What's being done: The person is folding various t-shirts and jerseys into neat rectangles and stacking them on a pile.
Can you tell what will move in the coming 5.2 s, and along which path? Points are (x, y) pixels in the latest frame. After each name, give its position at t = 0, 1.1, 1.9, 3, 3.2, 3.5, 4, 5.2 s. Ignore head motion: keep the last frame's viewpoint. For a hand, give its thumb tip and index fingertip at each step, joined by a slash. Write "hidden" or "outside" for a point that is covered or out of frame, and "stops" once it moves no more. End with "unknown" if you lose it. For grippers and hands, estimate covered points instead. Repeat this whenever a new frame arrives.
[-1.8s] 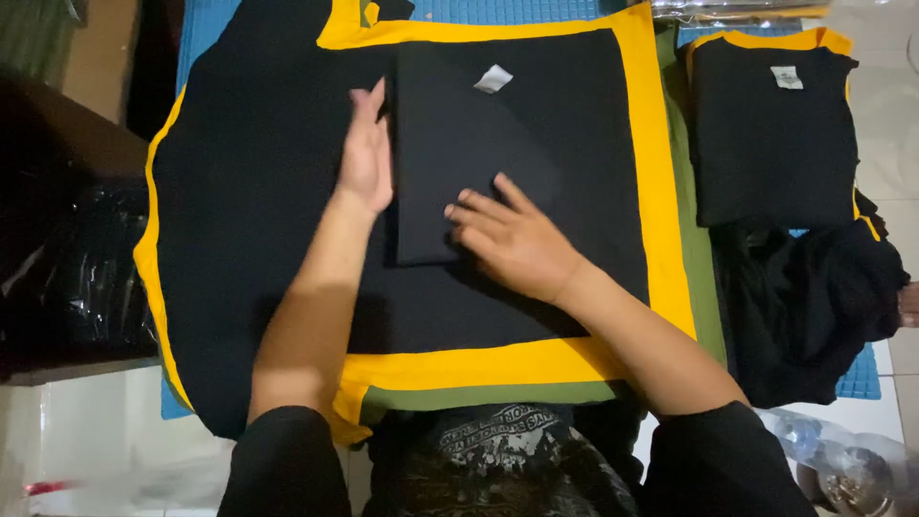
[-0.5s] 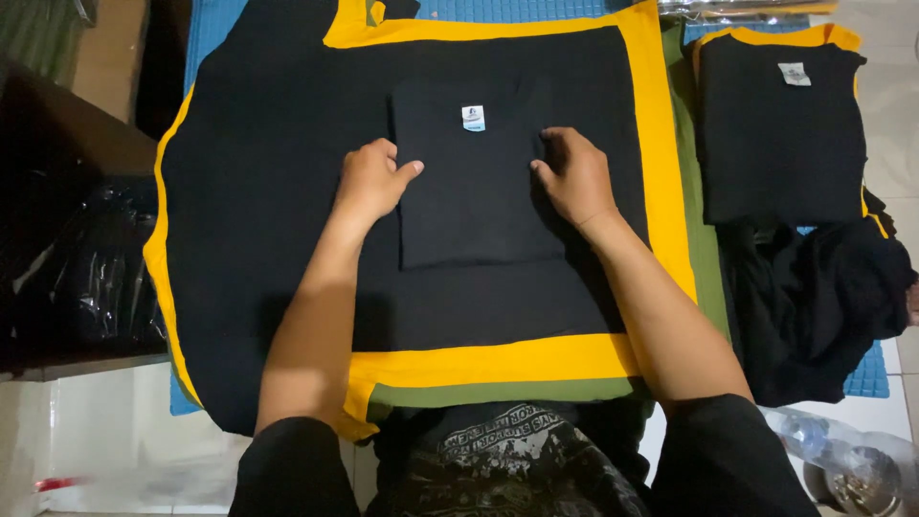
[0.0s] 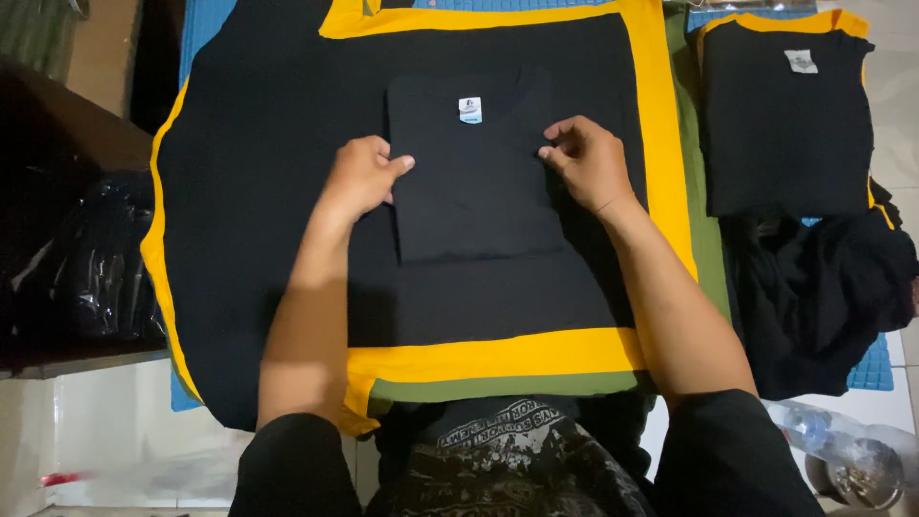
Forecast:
black t-shirt with white neck label: (474, 167) (583, 148) (790, 113) (798, 112) stops
plain black t-shirt: (818, 299) (818, 299) (818, 299) (818, 299) (818, 299) (788, 291) (559, 170) (436, 200)
left hand: (404, 162)/(391, 157) (540, 170)/(520, 151) (745, 117)/(717, 85) (486, 260)/(487, 212) (449, 309)/(438, 255) (451, 321)/(440, 269) (490, 221)/(469, 137) (301, 119)/(306, 117)
right hand: (540, 153)/(548, 134) (673, 126)/(678, 114) (847, 68)/(905, 28) (829, 129)/(877, 93) (794, 254)/(888, 240) (811, 282)/(820, 286) (601, 130)/(616, 60) (514, 198)/(517, 131)

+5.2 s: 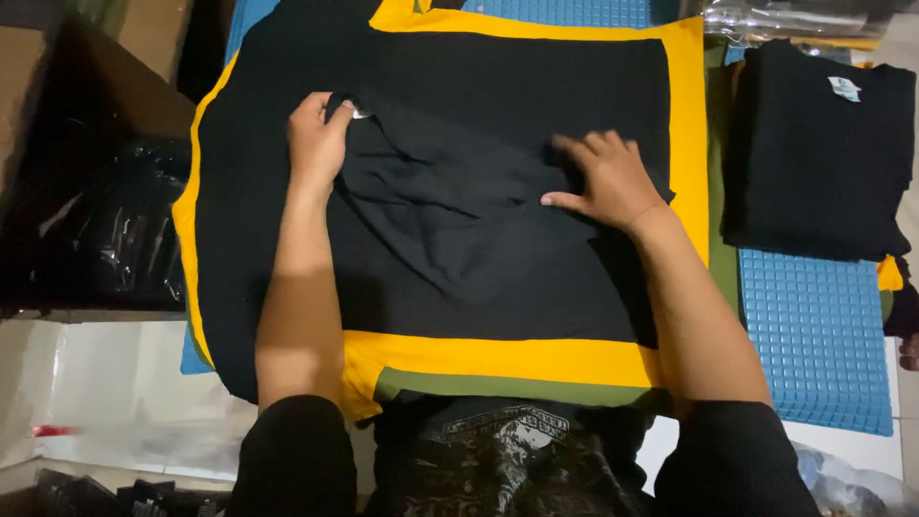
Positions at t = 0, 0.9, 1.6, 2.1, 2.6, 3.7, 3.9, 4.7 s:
plain black t-shirt: (462, 198) (462, 200) (458, 212) (399, 221) (402, 225) (446, 167) (458, 175) (465, 166)
left hand: (347, 104)/(351, 103) (325, 95)/(329, 88) (356, 114)/(397, 109) (178, 136)/(237, 122) (331, 132)/(320, 100) (364, 106)/(352, 58) (323, 87)/(330, 92) (344, 95)/(335, 69)
right hand: (544, 204)/(554, 139) (553, 190)/(566, 181) (524, 222)/(533, 185) (545, 258)/(538, 245) (479, 264)/(482, 244) (586, 191)/(593, 180) (613, 148)/(625, 137) (645, 123)/(642, 125)

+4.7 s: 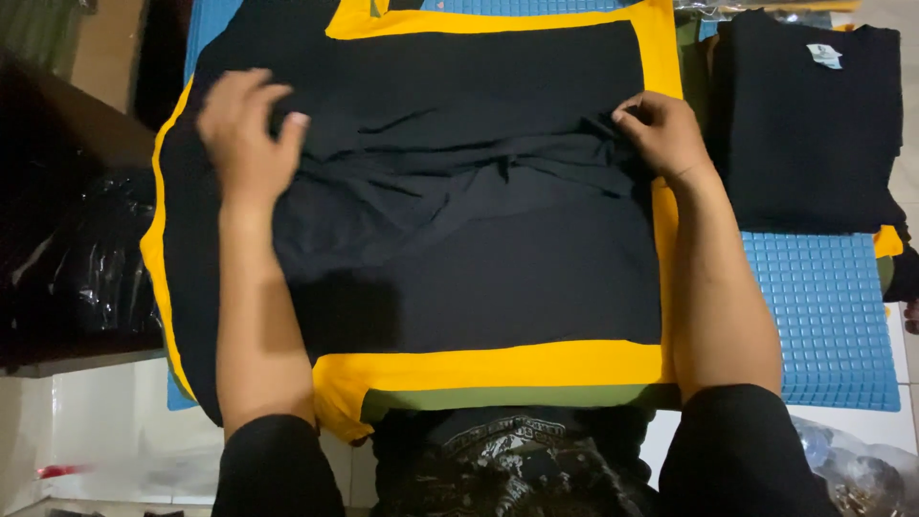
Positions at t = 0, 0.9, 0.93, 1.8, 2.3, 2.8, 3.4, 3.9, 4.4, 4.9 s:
plain black t-shirt: (438, 172) (457, 131) (458, 127) (442, 117) (427, 145) (427, 200) (390, 199) (381, 212) (383, 198) (384, 198)
left hand: (298, 116)/(284, 90) (309, 19)/(303, 15) (313, 14)/(306, 9) (446, 228)/(419, 226) (302, 266)/(308, 253) (216, 341)/(232, 312) (183, 315)/(182, 313) (256, 261)/(240, 268) (223, 253)/(194, 255) (218, 268)/(206, 274)
right hand: (615, 114)/(614, 116) (676, 31)/(676, 40) (677, 24)/(677, 31) (639, 125)/(650, 119) (622, 180)/(609, 164) (693, 338)/(659, 304) (580, 319)/(569, 281) (207, 115)/(196, 105) (297, 114)/(278, 90) (293, 124)/(288, 110)

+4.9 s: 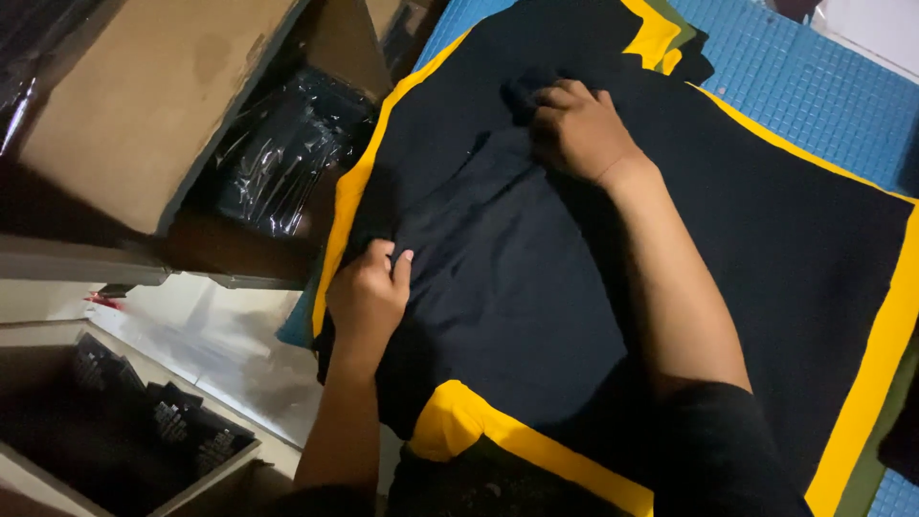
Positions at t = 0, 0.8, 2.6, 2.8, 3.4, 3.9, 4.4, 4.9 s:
plain black t-shirt: (596, 273) (592, 262) (602, 256) (597, 254) (605, 255) (598, 260) (591, 260) (578, 247)
left hand: (407, 255)/(391, 252) (337, 233)/(322, 226) (435, 48)/(429, 54) (432, 49)/(427, 57) (432, 43)/(427, 51) (416, 52)/(411, 61) (429, 58)/(408, 80) (429, 49)/(424, 60)
right hand: (536, 145)/(537, 128) (430, 63)/(466, 52) unknown

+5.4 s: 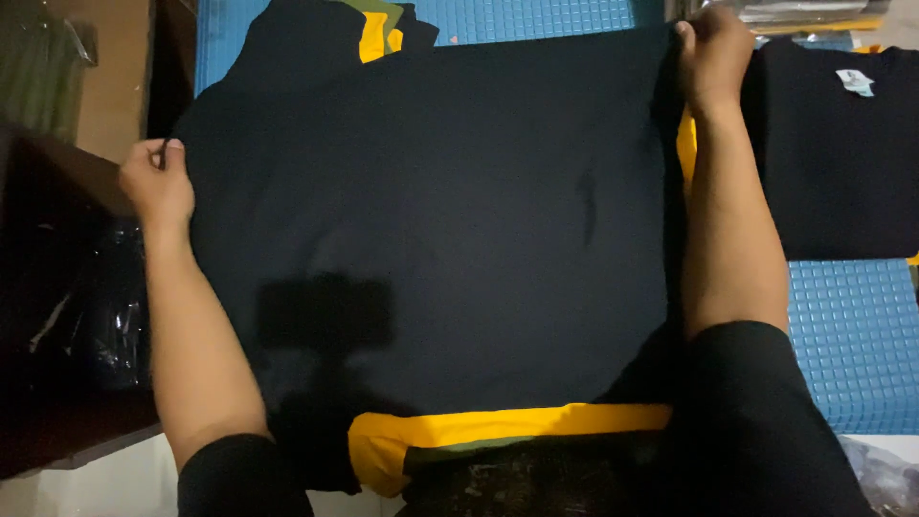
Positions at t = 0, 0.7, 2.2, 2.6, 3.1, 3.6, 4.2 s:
plain black t-shirt: (431, 230) (440, 239) (432, 256) (418, 272) (418, 291) (421, 278) (435, 259)
left hand: (173, 142)/(172, 140) (212, 199)/(171, 175) (201, 416)/(189, 413) (208, 444)/(173, 419) (212, 459)/(140, 422) (209, 435)/(194, 412) (230, 423)/(194, 405)
right hand: (680, 19)/(685, 27) (641, 126)/(677, 88) (690, 376)/(706, 393) (703, 341)/(720, 339) (316, 433)/(292, 432) (296, 412)/(325, 404) (286, 408)/(290, 398)

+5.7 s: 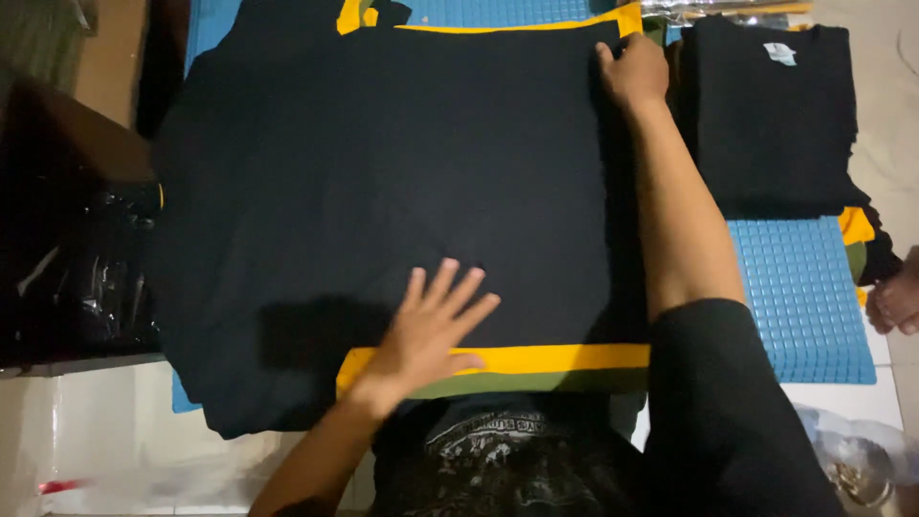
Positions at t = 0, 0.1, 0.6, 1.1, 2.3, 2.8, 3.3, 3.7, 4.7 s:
left hand: (481, 364)/(497, 297) (524, 353)/(543, 302) (556, 351)/(588, 325) (324, 269)/(300, 223) (399, 163)/(389, 115) (275, 87)/(220, 45) (300, 109)/(273, 65) (362, 196)/(357, 139) (269, 298)/(231, 264)
right hand: (599, 43)/(619, 47) (607, 32)/(620, 31) (616, 28)/(632, 22) (599, 148)/(633, 109) (412, 142)/(416, 95) (554, 43)/(588, 7) (508, 60)/(537, 22) (489, 148)/(504, 97) (644, 274)/(648, 232)

